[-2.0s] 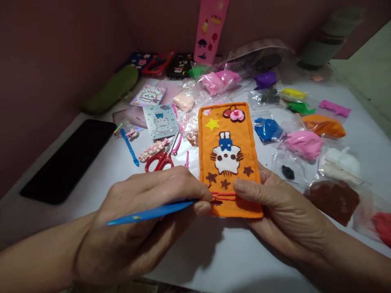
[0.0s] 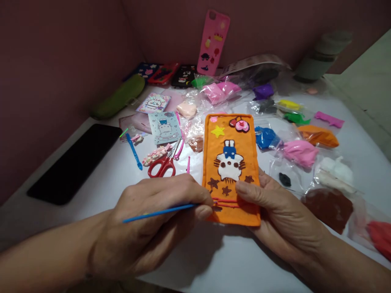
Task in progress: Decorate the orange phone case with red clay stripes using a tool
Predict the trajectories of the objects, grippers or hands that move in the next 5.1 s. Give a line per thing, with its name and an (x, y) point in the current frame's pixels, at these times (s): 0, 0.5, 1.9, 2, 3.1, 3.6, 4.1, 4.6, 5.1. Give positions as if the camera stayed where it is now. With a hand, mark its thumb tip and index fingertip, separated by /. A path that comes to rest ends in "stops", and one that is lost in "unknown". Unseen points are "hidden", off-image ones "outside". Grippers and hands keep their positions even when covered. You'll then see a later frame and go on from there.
orange decorated phone case: (232, 169) (232, 170) (234, 171) (236, 169) (231, 173) (229, 172) (230, 175) (236, 184) (239, 182)
blue plastic sculpting knife: (161, 212) (163, 163) (180, 239) (182, 223) (152, 158) (150, 147) (161, 154) (198, 241) (201, 246)
left hand: (197, 204)/(208, 214) (181, 175)/(186, 201) (194, 240)/(169, 263) (190, 221)/(171, 246) (190, 181)/(193, 155) (182, 166)/(183, 146) (184, 183)/(188, 155) (204, 249)/(165, 251) (205, 269)/(171, 248)
right hand: (229, 181)/(224, 148) (233, 175)/(226, 145) (238, 175)/(230, 152) (238, 177)/(230, 151) (256, 184)/(255, 166) (256, 178)/(251, 163) (255, 175)/(244, 161) (243, 169)/(245, 162) (243, 165)/(246, 152)

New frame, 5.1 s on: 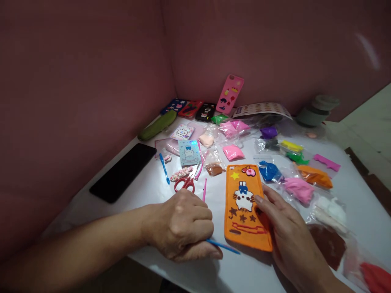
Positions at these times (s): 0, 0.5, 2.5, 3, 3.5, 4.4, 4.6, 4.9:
blue plastic sculpting knife: (220, 245) (217, 215) (213, 236) (167, 206) (168, 206) (173, 204) (172, 207) (169, 212)
left hand: (225, 254)/(196, 246) (223, 227)/(204, 235) (214, 254)/(208, 257) (182, 216)/(176, 218) (185, 213)/(175, 226) (186, 212)/(184, 210) unknown
right hand: (251, 192)/(253, 181) (254, 192)/(252, 182) (308, 266)/(295, 253) (278, 253)/(279, 232) (332, 274)/(322, 273) outside/(322, 284) outside/(320, 285) outside/(307, 283)

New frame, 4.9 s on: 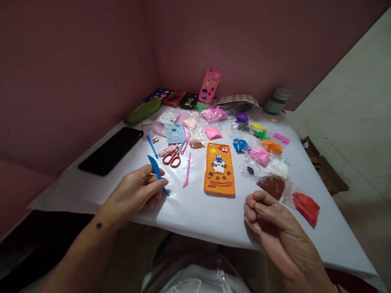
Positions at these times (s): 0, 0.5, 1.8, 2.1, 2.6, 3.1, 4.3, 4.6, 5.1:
left hand: (169, 178)/(164, 178) (192, 197)/(194, 194) (222, 216)/(228, 225) (222, 218)/(226, 229) (220, 202)/(212, 210) (217, 196)/(210, 208) (186, 189)/(186, 198) (165, 184)/(167, 193) (151, 180)/(154, 188)
right hand: (254, 206)/(253, 199) (237, 210)/(236, 199) (226, 218)/(230, 201) (224, 215)/(228, 201) (229, 207)/(233, 199) (230, 206)/(233, 201) (217, 205)/(210, 197) (201, 201)/(190, 190) (191, 195)/(185, 181)

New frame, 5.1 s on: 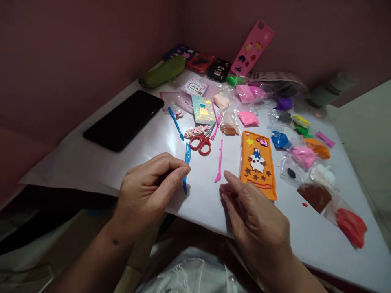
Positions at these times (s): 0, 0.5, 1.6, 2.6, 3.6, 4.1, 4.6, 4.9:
left hand: (183, 168)/(187, 179) (184, 172)/(190, 184) (252, 219)/(256, 240) (260, 238)/(260, 250) (262, 208)/(240, 214) (225, 201)/(216, 219) (210, 181)/(205, 207) (213, 176)/(202, 191)
right hand: (232, 195)/(225, 176) (237, 197)/(234, 185) (266, 229)/(262, 231) (266, 233)/(262, 253) (277, 208)/(269, 212) (299, 207)/(290, 207) (300, 211)/(290, 210) (292, 211)/(286, 209)

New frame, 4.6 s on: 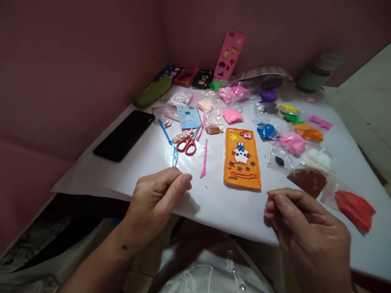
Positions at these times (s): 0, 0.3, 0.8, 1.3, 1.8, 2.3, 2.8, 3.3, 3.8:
left hand: (186, 175)/(184, 199) (192, 172)/(186, 187) (176, 164)/(175, 167) (189, 177)/(195, 179) (190, 192)/(195, 185) (176, 182)/(181, 180) (180, 173)/(188, 167) (176, 183)/(187, 163) (171, 167)/(169, 152)
right hand: (275, 195)/(272, 196) (272, 196)/(270, 197) (271, 199)/(271, 197) (269, 198)/(268, 196) (270, 200)/(270, 198) stops

